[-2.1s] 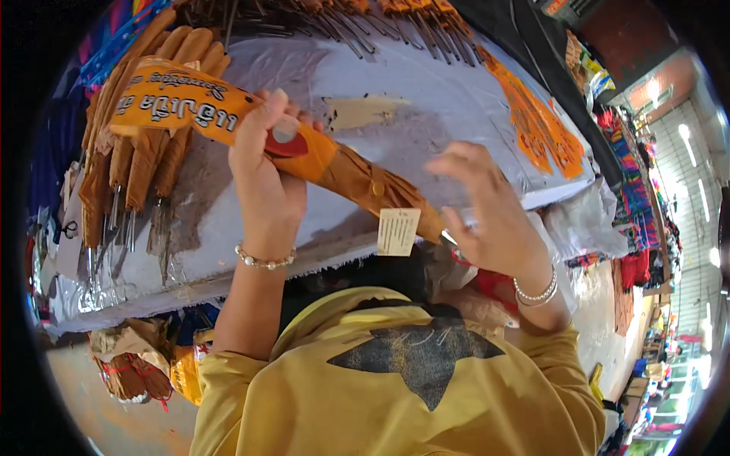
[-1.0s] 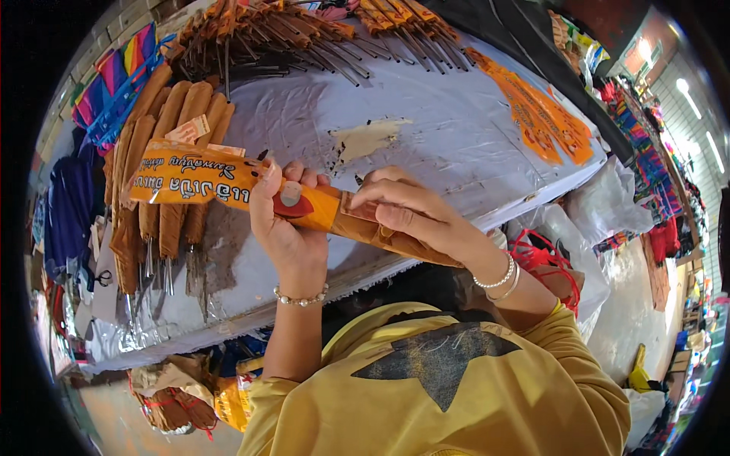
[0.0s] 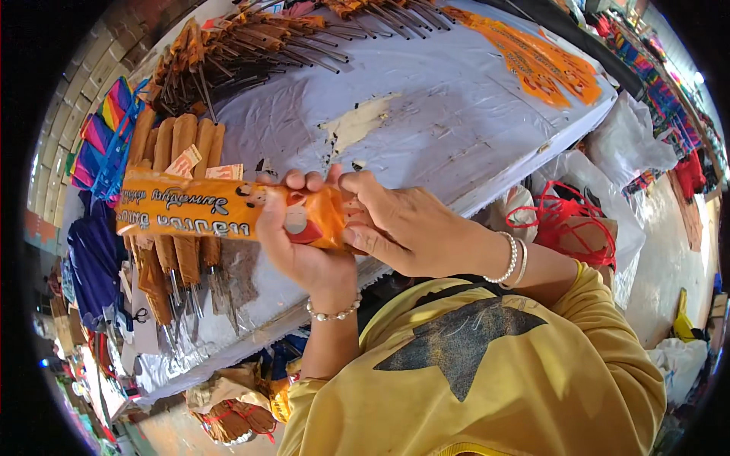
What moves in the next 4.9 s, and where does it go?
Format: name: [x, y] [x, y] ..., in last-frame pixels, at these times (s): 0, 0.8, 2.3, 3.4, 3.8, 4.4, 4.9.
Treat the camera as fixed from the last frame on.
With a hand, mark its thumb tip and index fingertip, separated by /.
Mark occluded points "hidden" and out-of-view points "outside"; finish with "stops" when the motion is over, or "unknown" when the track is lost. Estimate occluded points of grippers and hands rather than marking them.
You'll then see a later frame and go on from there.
folded brown umbrella: [348, 219] [324, 211] [345, 209] [297, 195] [275, 169] [229, 91] [251, 53]
orange printed plastic sleeve: [230, 210] [202, 160] [233, 175] [266, 188] [250, 156] [194, 74] [214, 26]
left hand: [274, 198]/[284, 180] [325, 191]/[305, 163] [316, 174]/[314, 168] [246, 157]/[266, 158] [275, 144]/[294, 152] [264, 84]/[278, 88] [269, 65]/[268, 61]
right hand: [351, 237]/[347, 191] [393, 234]/[390, 263] [367, 218]/[361, 167] [399, 224]/[410, 212] [370, 216]/[382, 211] [424, 249]/[426, 245] [402, 234]/[403, 217]

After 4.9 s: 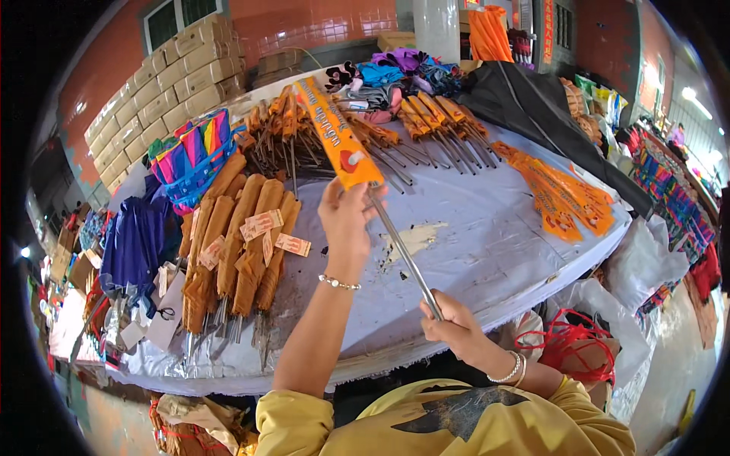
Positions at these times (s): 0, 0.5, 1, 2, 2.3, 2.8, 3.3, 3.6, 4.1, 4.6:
folded brown umbrella: [356, 166] [363, 169] [418, 160] [414, 126] [427, 112] hidden hidden hidden hidden hidden
orange printed plastic sleeve: [335, 132] [344, 133] [405, 128] [404, 116] [417, 100] hidden hidden hidden hidden hidden
folded brown umbrella: [258, 251] [258, 251] [258, 251] [258, 251] [258, 251] [258, 251] [258, 251] [258, 251] [259, 243] [467, 231]
left hand: [365, 180]/[361, 173] [366, 188]/[375, 187] [446, 273]/[447, 261] [477, 334]/[500, 304] [480, 329]/[502, 301] [469, 331]/[495, 305] [451, 321]/[459, 305] [247, 292]/[228, 285] [250, 304]/[237, 298] [409, 334]/[396, 308]
right hand: [427, 330]/[431, 318] [425, 329]/[432, 319] [463, 311]/[464, 300] [432, 158]/[427, 156] [445, 148]/[442, 144] [462, 151]/[457, 140] [413, 232]/[401, 224] [473, 267]/[463, 262] [451, 291]/[441, 285] [474, 182]/[457, 173]

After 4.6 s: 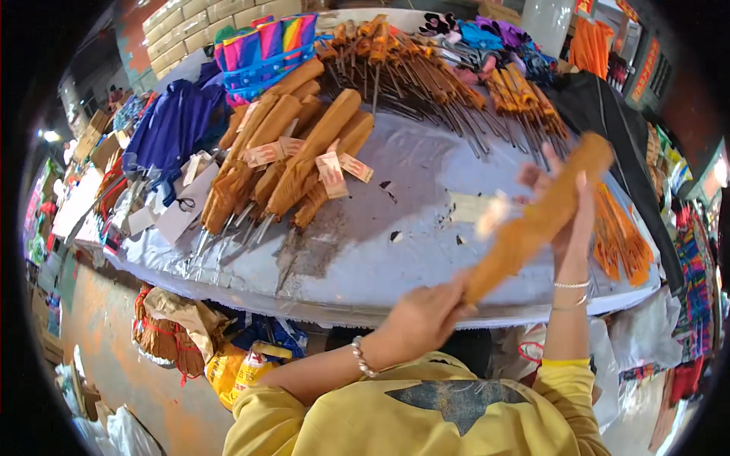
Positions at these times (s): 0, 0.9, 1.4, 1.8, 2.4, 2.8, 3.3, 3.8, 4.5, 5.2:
folded brown umbrella: [536, 222] [570, 323] [588, 296] [611, 300] [552, 332] [572, 321] [602, 280] [615, 296] [540, 348] [548, 334]
orange printed plastic sleeve: hidden hidden hidden hidden [538, 241] [516, 228] [518, 223] [517, 215] [579, 241] [515, 238]
left hand: [451, 302]/[449, 271] [629, 314]/[633, 311] [627, 260]/[630, 258] [566, 257]/[572, 249] [564, 270]/[572, 250] [521, 251]/[535, 222] [508, 291]/[517, 255] [489, 289]/[504, 272] [595, 347]/[606, 328] [487, 316]/[500, 294]
right hand: [564, 180]/[547, 163] [540, 347]/[538, 318] [574, 302]/[580, 290] [607, 298]/[609, 296] [542, 341]/[542, 315] [565, 329]/[571, 289] [588, 286]/[592, 286] [599, 303]/[608, 289] [519, 365]/[514, 346] [530, 339]/[539, 318]

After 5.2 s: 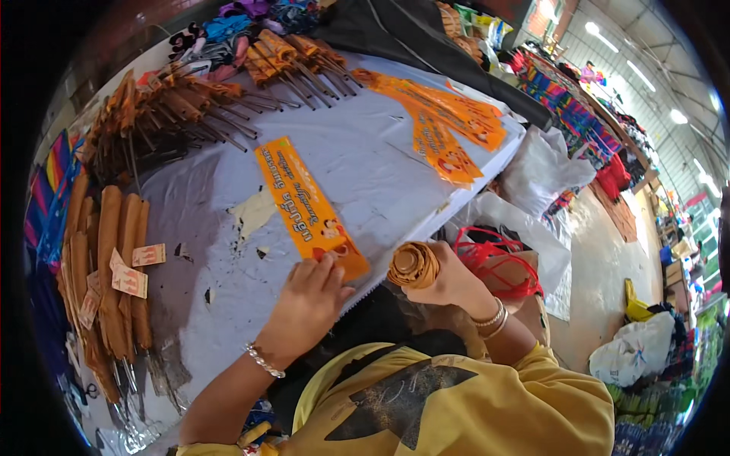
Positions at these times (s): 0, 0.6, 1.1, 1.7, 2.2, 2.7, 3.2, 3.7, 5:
folded brown umbrella: [420, 268] [406, 278] [380, 278] [395, 265] [377, 278] [409, 277] [387, 303] [394, 295] [382, 302]
orange printed plastic sleeve: [308, 210] [295, 212] [267, 222] [265, 226] [280, 223] [218, 205] [262, 203] [290, 229] [269, 231]
left hand: [345, 297]/[338, 269] [347, 301]/[349, 279] [347, 263]/[337, 266] [352, 270]/[342, 269] [333, 268]/[333, 261] [322, 264]/[320, 250] [326, 254]/[310, 228] [338, 291]/[337, 277] [331, 279]/[327, 270]
right hand: [400, 291]/[395, 263] [390, 307]/[384, 267] [371, 294]/[359, 264] [383, 296]/[375, 270] [371, 300]/[370, 277] [398, 307]/[401, 280] [380, 320]/[372, 295] [387, 314]/[375, 285] [377, 324]/[356, 274]

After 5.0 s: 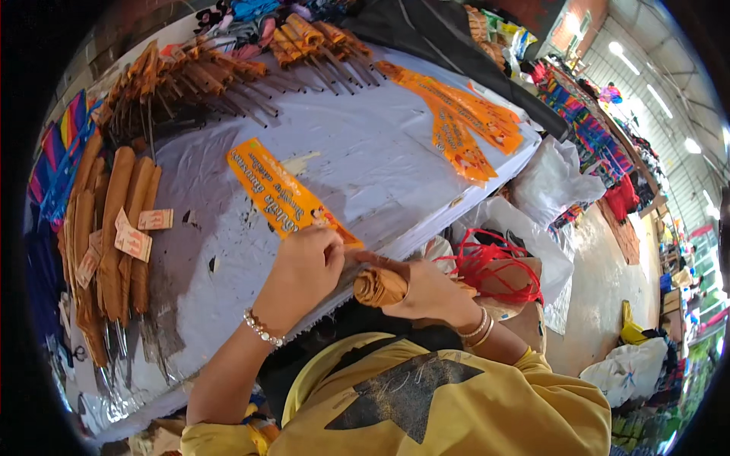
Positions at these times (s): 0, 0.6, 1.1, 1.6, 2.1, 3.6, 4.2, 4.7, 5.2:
folded brown umbrella: [390, 287] [383, 269] [379, 277] [375, 273] [380, 269] [268, 250] [210, 255] [235, 251] [221, 271]
orange printed plastic sleeve: [287, 199] [303, 207] [325, 206] [343, 214] [342, 221] [98, 276] [102, 266] [90, 276] [100, 271]
left hand: [342, 258]/[338, 249] [339, 256]/[341, 244] [353, 256]/[345, 252] [340, 240]/[327, 238] [342, 265]/[340, 246] [188, 234]/[193, 211] [139, 228]/[144, 224] [158, 231]/[158, 216] [175, 244]/[170, 230]
right hand: [383, 309]/[367, 257] [377, 296]/[377, 260] [372, 298]/[377, 265] [372, 295]/[374, 260] [362, 304]/[364, 278] [397, 296]/[365, 286] [298, 280]/[269, 222] [352, 290]/[321, 247] [290, 306]/[260, 241]

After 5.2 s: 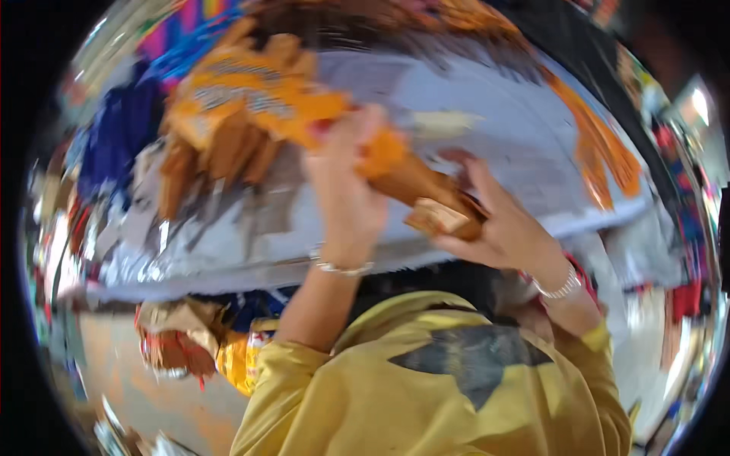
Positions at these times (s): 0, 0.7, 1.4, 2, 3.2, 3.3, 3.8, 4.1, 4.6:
folded brown umbrella: [401, 177] [419, 193] [412, 192] [427, 192] [396, 184] [386, 161] [326, 78] [406, 26] [431, 59]
orange printed plastic sleeve: [279, 105] [322, 116] [325, 122] [352, 128] [315, 145] [360, 148] [280, 44] outside [421, 24]
left hand: [376, 127]/[368, 114] [380, 130]/[366, 117] [378, 135]/[371, 123] [425, 166]/[416, 150] [292, 100]/[312, 105] [363, 107]/[371, 124] [283, 33]/[296, 44] [421, 39]/[427, 53] [429, 69]/[426, 70]
right hand: [442, 239]/[442, 170] [459, 218]/[447, 197] [439, 224]/[438, 189] [432, 203]/[442, 177] [467, 238]/[483, 204] [455, 214]/[474, 177] [492, 252]/[493, 230] [493, 236]/[490, 238] [473, 249]/[476, 246]

